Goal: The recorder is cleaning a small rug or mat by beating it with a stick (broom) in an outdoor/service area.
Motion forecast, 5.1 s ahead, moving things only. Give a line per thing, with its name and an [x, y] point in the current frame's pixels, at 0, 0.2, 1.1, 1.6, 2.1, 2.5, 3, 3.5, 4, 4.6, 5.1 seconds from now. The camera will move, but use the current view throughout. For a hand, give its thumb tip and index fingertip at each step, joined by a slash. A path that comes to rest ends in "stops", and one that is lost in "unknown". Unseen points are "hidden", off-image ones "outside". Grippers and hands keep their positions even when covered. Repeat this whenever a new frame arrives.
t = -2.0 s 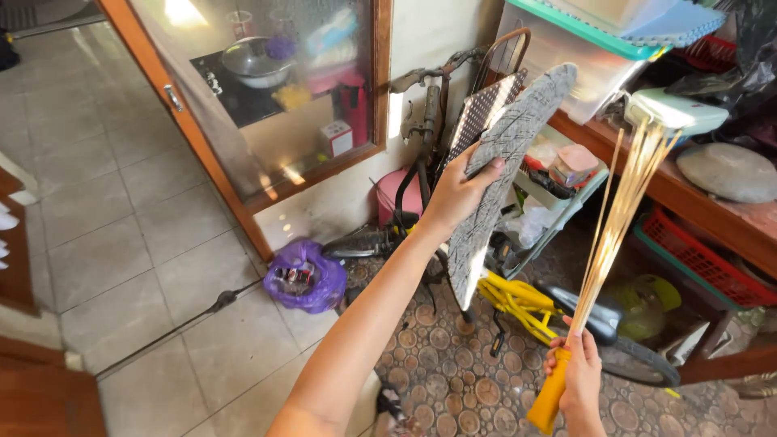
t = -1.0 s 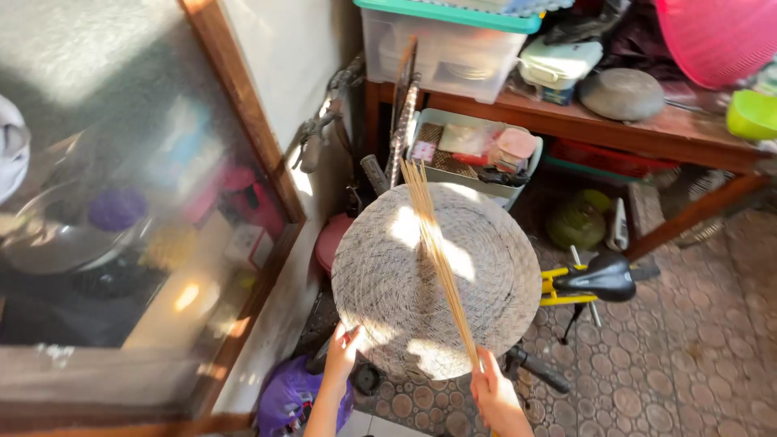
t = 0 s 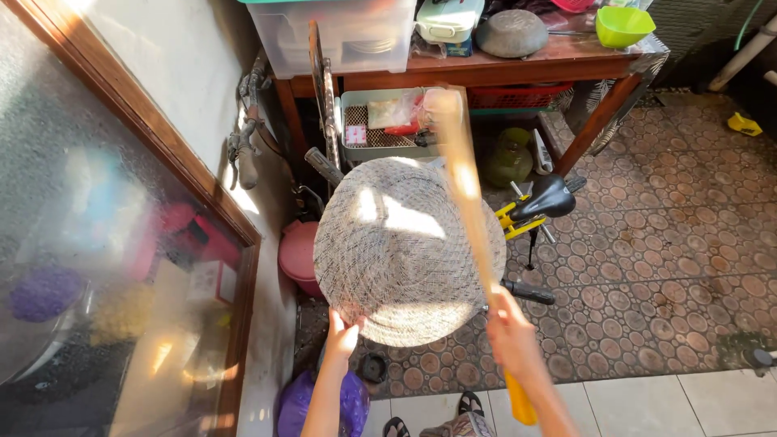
gray oval woven mat: [407, 251] [408, 255] [418, 253] [419, 260] [431, 262] [400, 246] stops
stick broom with yellow handle: [482, 255] [439, 286] [457, 281] [517, 273] [581, 317] [529, 281] [444, 278] [431, 278] [455, 260] [447, 261] [491, 255]
left hand: [365, 317]/[344, 296] [369, 324]/[347, 300] [349, 318]/[346, 314] [342, 289]/[316, 280] [360, 240]/[343, 235] [328, 232]/[304, 224] [378, 238]/[360, 200] [377, 242]/[361, 205] stops
right hand: [495, 313]/[495, 292] [458, 326]/[458, 302] [479, 334]/[482, 310] [523, 330]/[531, 309] [579, 348]/[582, 333] [541, 337]/[544, 317] [459, 314]/[461, 293] [448, 318]/[451, 293] [479, 307]/[480, 282] [466, 306]/[468, 282] [494, 311]/[497, 290]

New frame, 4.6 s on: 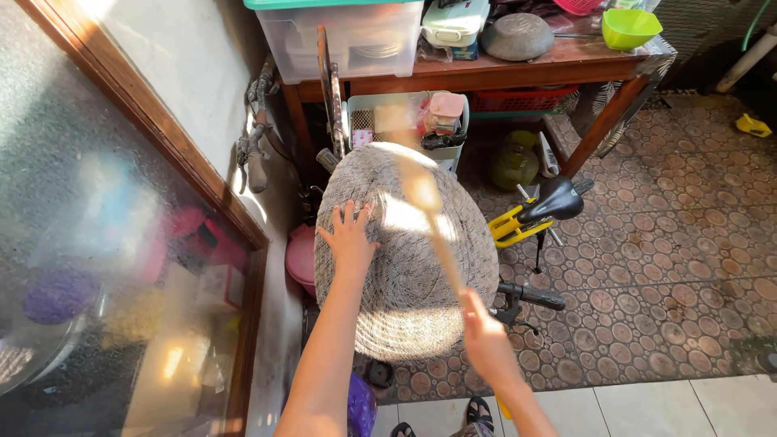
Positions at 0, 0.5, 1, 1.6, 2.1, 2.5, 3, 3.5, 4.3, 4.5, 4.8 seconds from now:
stick broom with yellow handle: [449, 267] [493, 261] [512, 285] [514, 277] [512, 309] [466, 295] [448, 285] [495, 262] [451, 287] [506, 296] [432, 276]
right hand: [468, 312]/[470, 287] [496, 318]/[499, 296] [516, 326]/[521, 307] [512, 328]/[513, 316] [511, 333]/[511, 318] [483, 333]/[486, 327] [476, 330]/[477, 308] [498, 321]/[494, 311] [469, 322]/[471, 304] [512, 318]/[514, 306] [453, 320]/[456, 298]

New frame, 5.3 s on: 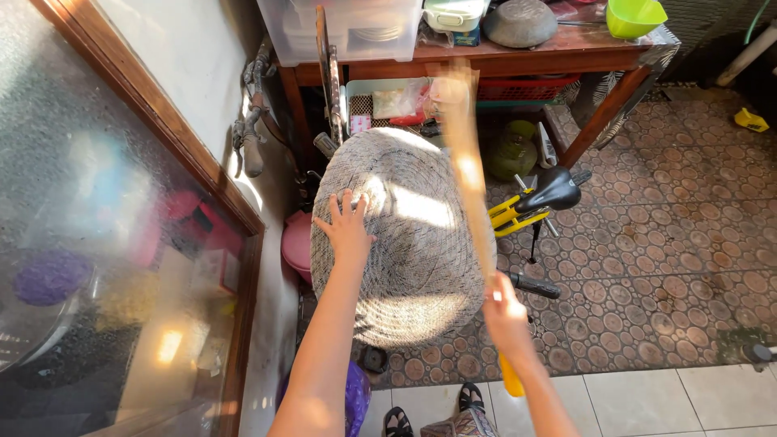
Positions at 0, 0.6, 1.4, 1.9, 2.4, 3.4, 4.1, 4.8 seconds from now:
stick broom with yellow handle: [481, 237] [481, 243] [450, 276] [453, 260] [506, 239] [479, 285] [498, 285] [524, 294]
right hand: [487, 293]/[492, 274] [484, 294]/[482, 278] [465, 319]/[467, 297] [480, 304]/[485, 282] [504, 301]/[515, 282] [490, 313]/[492, 296] [506, 311]/[509, 296] [530, 323]/[533, 308]

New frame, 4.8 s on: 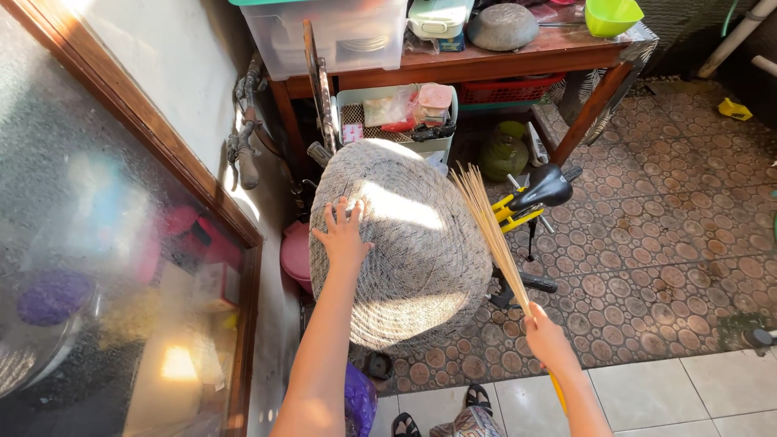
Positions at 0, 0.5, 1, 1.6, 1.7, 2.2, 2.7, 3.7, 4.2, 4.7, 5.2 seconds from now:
gray oval woven mat: [401, 244] [397, 244] [393, 259] [400, 271] [402, 274] [419, 285] [433, 291] [426, 299] [411, 296] [409, 285] [409, 264]
stick broom with yellow handle: [518, 291] [523, 272] [447, 288] [475, 315] [514, 323] [475, 343] [498, 315] [536, 338] [489, 336] [576, 300] [383, 312]
left hand: [371, 248]/[357, 208] [349, 320]/[315, 314] [374, 339]/[368, 329] [387, 351]/[378, 337] [390, 353]/[376, 337] [418, 362]/[405, 349] [423, 376]/[414, 368] [392, 381]/[382, 369] [352, 361]/[347, 350] [334, 319]/[327, 311] [321, 282]/[320, 281]
right hand: [525, 319]/[528, 304] [528, 317]/[533, 301] [469, 327]/[470, 312] [489, 342]/[488, 334] [526, 349]/[526, 341] [503, 381]/[501, 377] [516, 372]/[513, 365] [556, 372]/[557, 369] [525, 380]/[523, 370] [588, 351]/[580, 351] [433, 358]/[432, 347]

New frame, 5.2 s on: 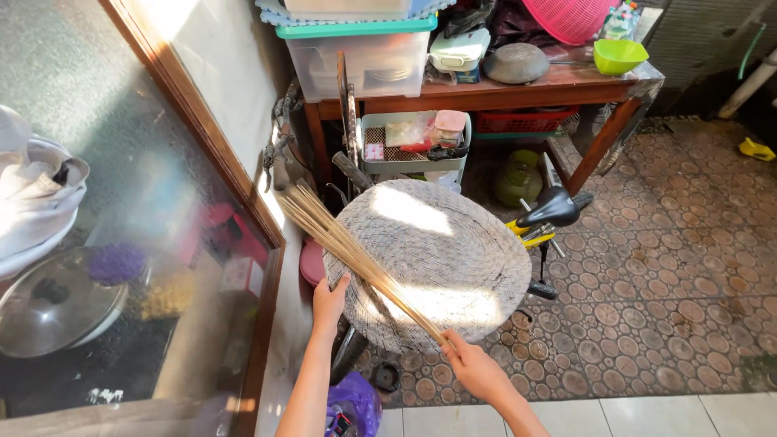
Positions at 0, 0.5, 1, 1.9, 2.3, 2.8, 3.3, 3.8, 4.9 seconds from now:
gray oval woven mat: [426, 265] [426, 259] [421, 249] [414, 254] [418, 257] stops
stick broom with yellow handle: [401, 303] [499, 296] [493, 310] [509, 296] [515, 329] [468, 322] [438, 307] [456, 292] [477, 305]
left hand: [347, 274]/[346, 275] [345, 258]/[339, 258] [341, 247]/[337, 248] [369, 300]/[369, 293] [368, 304]/[367, 299] [355, 298]/[354, 307] [355, 298]/[356, 304] [358, 299]/[358, 303] [357, 292]/[362, 288]
right hand: [445, 348]/[445, 339] [502, 348]/[503, 342] [496, 354]/[490, 348] [500, 340]/[498, 347] [517, 353]/[522, 353] [474, 346]/[479, 347] [449, 351]/[453, 348] [454, 341]/[455, 345] [484, 355]/[489, 351]

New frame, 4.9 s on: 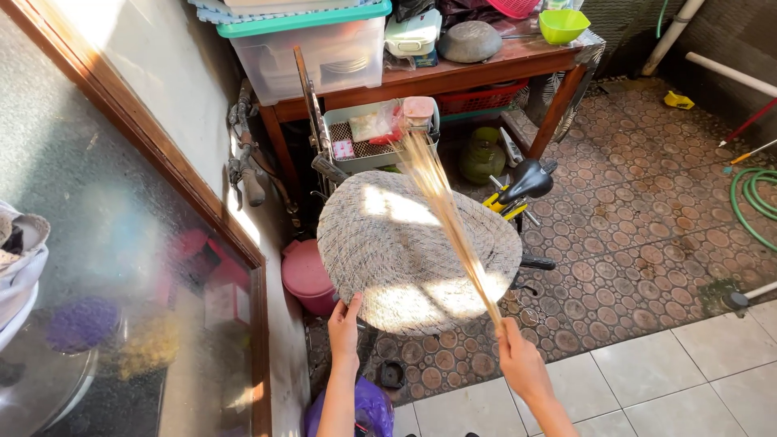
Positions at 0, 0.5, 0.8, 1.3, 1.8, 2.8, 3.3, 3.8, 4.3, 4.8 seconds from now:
gray oval woven mat: [416, 251] [417, 252] [417, 249] [416, 250] [417, 252] [437, 242] [514, 174] [480, 151] [439, 265] [446, 273]
stick broom with yellow handle: [481, 285] [494, 300] [498, 268] [534, 289] [545, 306] [583, 289] [632, 292] [644, 296] [582, 277] [544, 301]
left hand: [357, 296]/[359, 290] [352, 301]/[357, 300] [354, 308]/[357, 315] [357, 312]/[357, 316] [356, 311]/[352, 318] [395, 279]/[398, 271] [517, 110]/[517, 107] [343, 108]/[337, 111] [338, 285]/[332, 287] [378, 328]/[375, 323]
right hand: [497, 333]/[500, 328] [511, 340]/[514, 337] [505, 321]/[499, 325] [542, 320]/[535, 326] [553, 328]/[554, 332] [594, 319]/[582, 324] [642, 330]/[628, 333] [654, 334]/[639, 337] [590, 317]/[581, 308] [558, 325]/[559, 319]

